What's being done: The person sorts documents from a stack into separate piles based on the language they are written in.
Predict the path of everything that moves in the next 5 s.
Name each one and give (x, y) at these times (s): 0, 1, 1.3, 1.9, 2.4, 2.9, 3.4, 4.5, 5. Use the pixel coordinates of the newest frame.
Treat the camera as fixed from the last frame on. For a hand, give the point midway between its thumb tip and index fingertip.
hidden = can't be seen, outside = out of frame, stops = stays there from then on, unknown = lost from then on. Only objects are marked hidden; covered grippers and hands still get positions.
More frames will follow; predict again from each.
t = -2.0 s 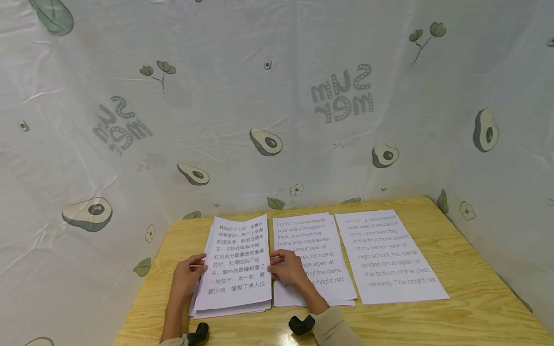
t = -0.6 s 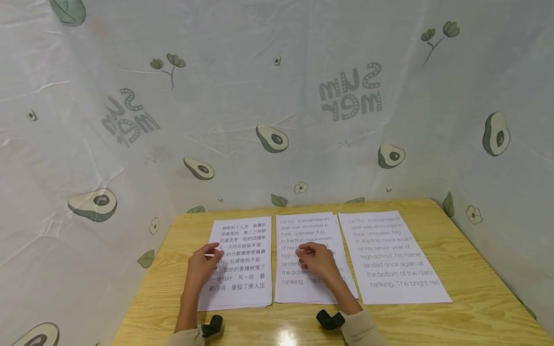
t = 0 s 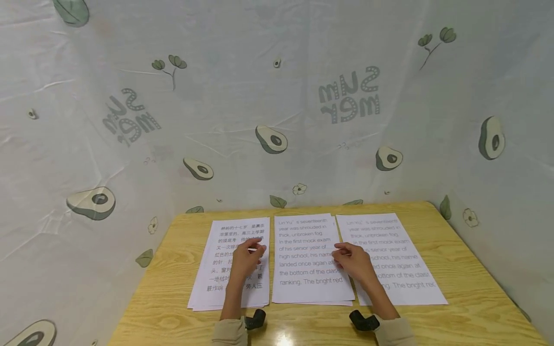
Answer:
white sheet with English text: (311, 257) (311, 257) (311, 257) (311, 257) (310, 256) (310, 254) (308, 251) (332, 248) (357, 250)
left hand: (269, 243) (281, 249) (281, 250) (283, 252) (285, 249) (287, 249) (281, 246) (303, 245) (325, 245)
right hand: (339, 250) (348, 252) (347, 254) (346, 255) (343, 254) (344, 252) (344, 250) (370, 247) (395, 249)

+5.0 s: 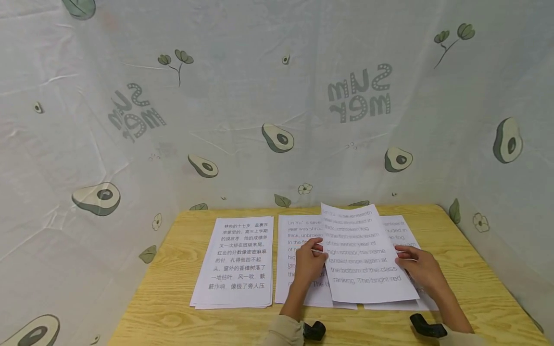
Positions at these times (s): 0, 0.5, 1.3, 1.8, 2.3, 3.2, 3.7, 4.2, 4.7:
white sheet with English text: (363, 253) (383, 256) (391, 255) (394, 251) stops
left hand: (330, 247) (350, 248) (360, 249) (352, 244) (318, 244) (283, 245) (282, 248) stops
right hand: (402, 253) (424, 257) (435, 260) (431, 257) (386, 252) (352, 249) (352, 252) (349, 256) (348, 257)

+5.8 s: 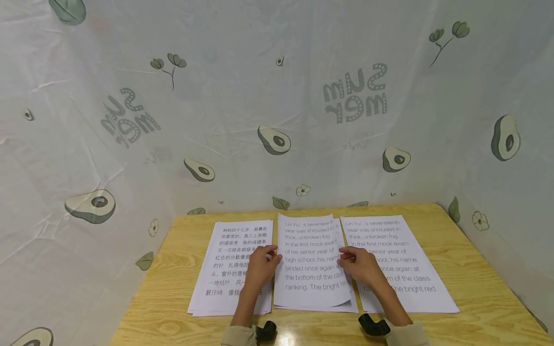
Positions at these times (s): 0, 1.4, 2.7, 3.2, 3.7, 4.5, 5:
white sheet with English text: (311, 260) (311, 250) (360, 253) (382, 258) (395, 259) stops
left hand: (285, 252) (282, 249) (329, 252) (350, 254) (362, 255) (363, 257) (352, 251)
right hand: (344, 256) (349, 251) (400, 253) (424, 256) (437, 260) (438, 263) (430, 257)

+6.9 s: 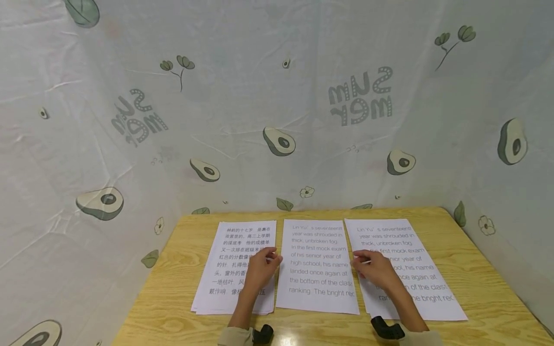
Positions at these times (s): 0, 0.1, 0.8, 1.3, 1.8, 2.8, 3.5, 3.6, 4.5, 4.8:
white sheet with English text: (316, 264) (316, 264) (316, 264) (317, 263) (320, 266) (322, 266) (330, 268) (330, 268) (331, 268) (325, 267)
left hand: (285, 254) (285, 254) (289, 262) (289, 261) (292, 260) (294, 268) (297, 260) (300, 259) (302, 270) (298, 268)

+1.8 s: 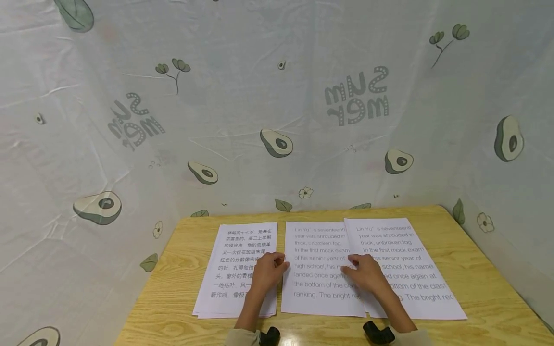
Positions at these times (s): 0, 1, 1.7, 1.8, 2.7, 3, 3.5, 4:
white sheet with English text: (320, 266) (322, 266) (330, 268) (330, 268) (331, 268) (325, 268) stops
left hand: (292, 261) (293, 269) (296, 261) (299, 260) (302, 271) (298, 269) stops

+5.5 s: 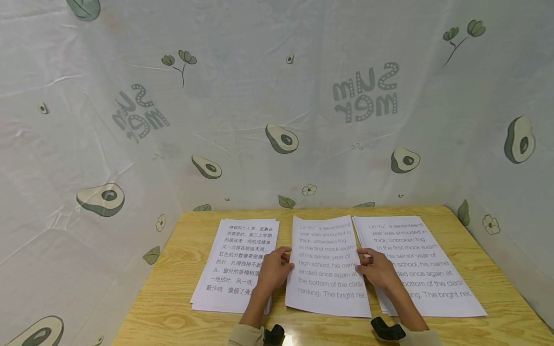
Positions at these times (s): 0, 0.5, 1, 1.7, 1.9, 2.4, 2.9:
white sheet with English text: (325, 263) (325, 259) (329, 257) (369, 253) (383, 254) (401, 258) (411, 263)
left hand: (298, 257) (297, 253) (300, 253) (338, 250) (351, 251) (370, 255) (380, 257)
right hand: (362, 258) (362, 257) (367, 255) (408, 248) (422, 249) (444, 253) (453, 257)

